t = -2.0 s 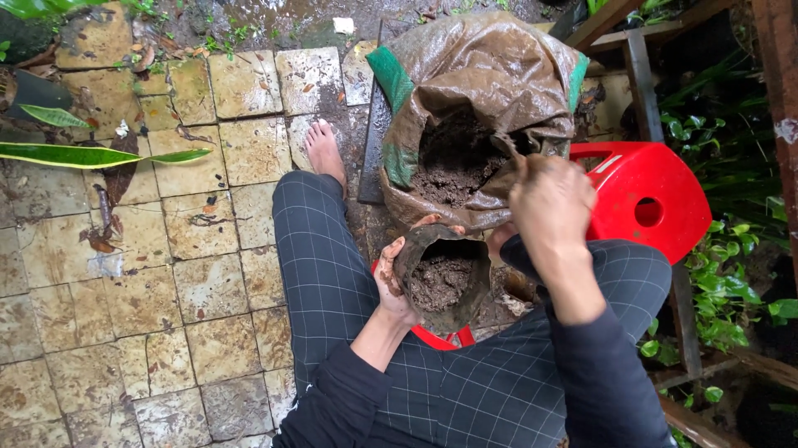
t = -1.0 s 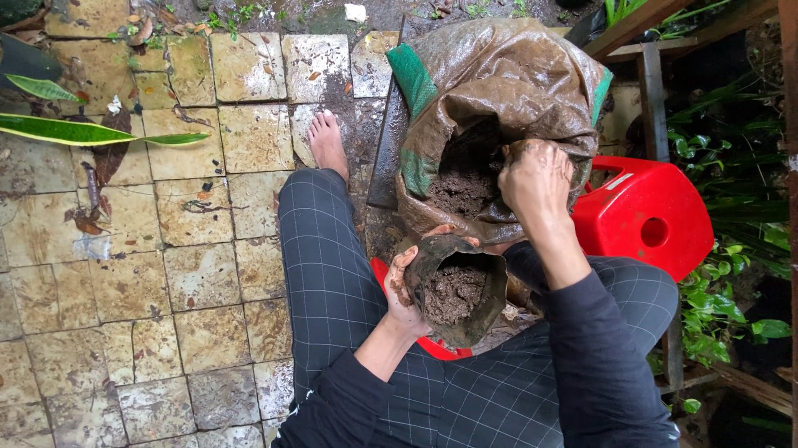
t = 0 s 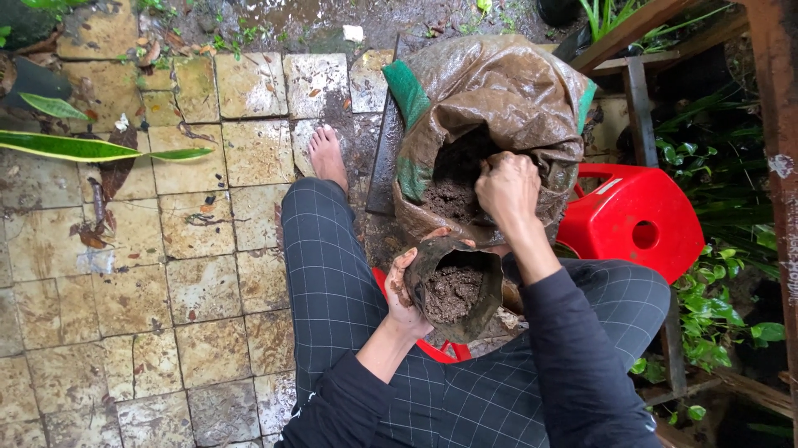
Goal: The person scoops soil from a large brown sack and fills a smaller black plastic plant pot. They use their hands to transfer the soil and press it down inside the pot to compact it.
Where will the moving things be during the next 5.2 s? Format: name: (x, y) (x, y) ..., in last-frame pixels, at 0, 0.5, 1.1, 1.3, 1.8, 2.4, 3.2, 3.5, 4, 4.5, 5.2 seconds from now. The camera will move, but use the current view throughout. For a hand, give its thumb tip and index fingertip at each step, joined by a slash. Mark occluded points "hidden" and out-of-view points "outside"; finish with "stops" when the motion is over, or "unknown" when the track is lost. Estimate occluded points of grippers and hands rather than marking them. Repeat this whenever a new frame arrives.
small muddy trowel: (485, 167) (488, 171) (467, 181) (471, 183) (463, 192) (464, 199) (479, 194) (522, 192) (485, 281) (486, 287) (508, 309)
right hand: (490, 162)/(490, 167) (490, 173)/(491, 179) (482, 185)/(487, 185) (477, 183)/(481, 186) (467, 192)/(468, 204) (469, 199)/(466, 208) (495, 181)/(490, 194) (546, 207)/(538, 207) (507, 306)/(504, 313) (505, 315)/(510, 309) (525, 335)/(525, 334)

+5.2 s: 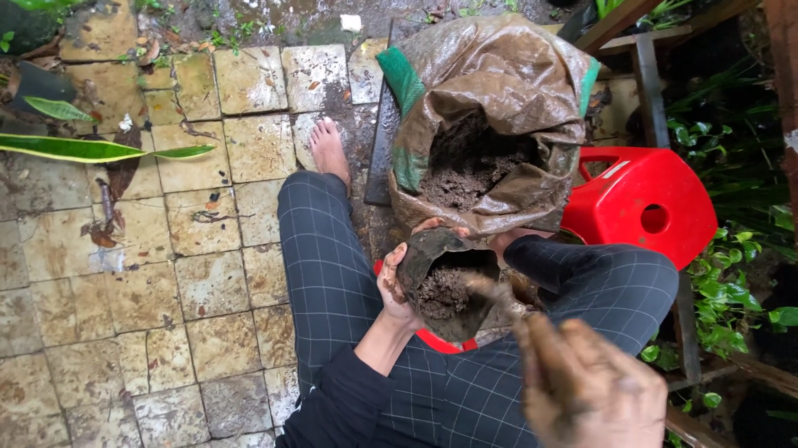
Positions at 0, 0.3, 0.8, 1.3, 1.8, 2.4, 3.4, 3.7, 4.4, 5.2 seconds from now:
small muddy trowel: (501, 297) (494, 293) (462, 307) (492, 301) (486, 298) (481, 297) (474, 284) (464, 283) (451, 289) (469, 293)
right hand: (519, 323)/(519, 322) (514, 335)/(501, 307) (494, 350)/(481, 337) (514, 327)/(527, 309) (518, 320)/(514, 302) (513, 318)/(523, 332) (495, 302)/(505, 320) (478, 287)/(491, 311) (460, 316)/(475, 330) (489, 308)/(507, 338)

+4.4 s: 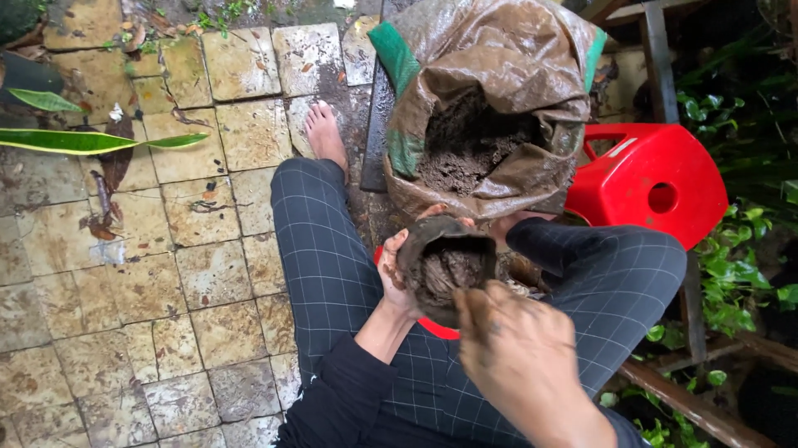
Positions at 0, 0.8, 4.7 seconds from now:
small muddy trowel: (453, 281) (471, 285) (477, 267)
right hand: (461, 309)/(478, 323) (492, 300)/(511, 331) (502, 279)/(507, 307)

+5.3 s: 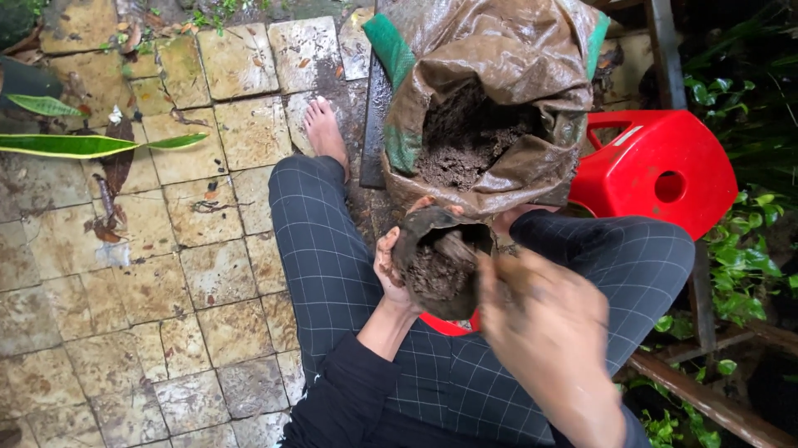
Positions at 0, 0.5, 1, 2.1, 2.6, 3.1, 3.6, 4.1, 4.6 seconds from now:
black plastic plant pot: hidden (445, 265) (447, 267) (473, 293) (476, 286) stops
small muddy trowel: (464, 254) (482, 282) (473, 280) (500, 315) (494, 323) (514, 303) (530, 288) (544, 169) (537, 130)
right hand: (489, 265)/(497, 290) (506, 300)/(528, 329) (497, 295)/(522, 328) (504, 322)/(523, 342) (519, 337)/(532, 350) (533, 319)/(567, 342) (565, 308)/(579, 319) (568, 178)/(583, 183) (546, 138)/(555, 145)

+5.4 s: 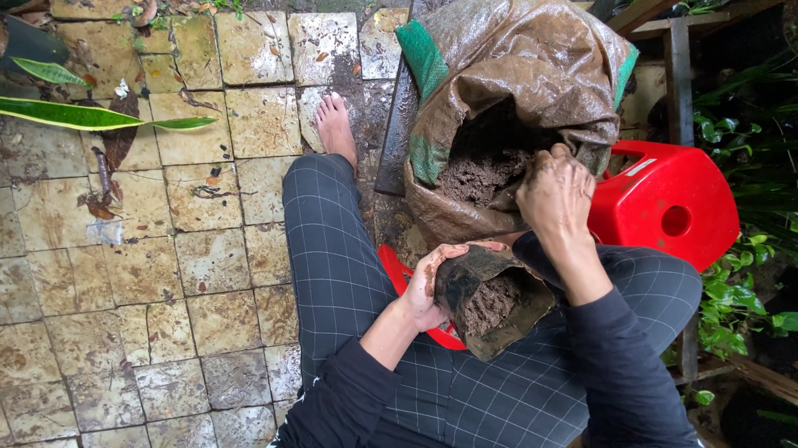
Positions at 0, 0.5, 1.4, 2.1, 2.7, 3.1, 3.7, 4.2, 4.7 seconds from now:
small muddy trowel: (529, 164) (538, 168) (529, 155) (532, 161) (511, 165) (508, 171) (496, 177) (482, 176) (490, 178)
right hand: (537, 175)/(539, 175) (539, 172)/(543, 179) (534, 171)/(538, 167) (538, 166)/(546, 174) (521, 176)/(526, 174) (515, 176)/(518, 177) (499, 176)/(501, 176) (487, 175)/(486, 176) (506, 173)/(508, 171)

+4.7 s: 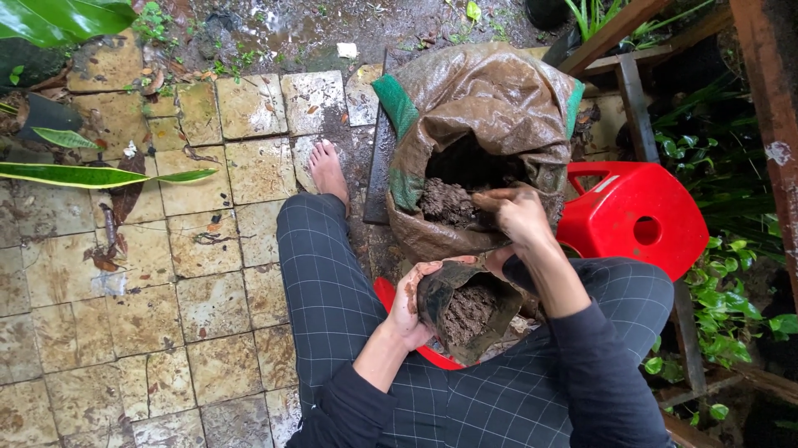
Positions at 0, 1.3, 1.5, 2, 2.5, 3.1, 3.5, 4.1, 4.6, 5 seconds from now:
black plastic plant pot: (468, 311) (468, 308) (470, 308) (470, 310) (468, 307) (452, 297) (437, 288) (436, 289) (427, 293) (428, 293)
small muddy trowel: (466, 202) (448, 200) (455, 203) (450, 204) (462, 203) (551, 198) (509, 287) (476, 307) (485, 299) (485, 302)
left hand: (445, 267)/(473, 257) (442, 265)/(473, 253) (444, 266)/(476, 255) (443, 263)/(473, 253) (439, 264)/(476, 252) (411, 249)/(452, 243) (385, 256)/(422, 233) (382, 256)/(423, 235) (377, 255)/(417, 233) (386, 257)/(420, 232)
right hand: (480, 195)/(482, 194) (451, 207)/(454, 206) (463, 199)/(462, 198) (455, 201)/(455, 201) (467, 194)/(466, 196) (581, 212)/(576, 201) (535, 295)/(532, 288) (489, 321)/(494, 310) (504, 322)/(513, 320) (509, 322)/(515, 322)

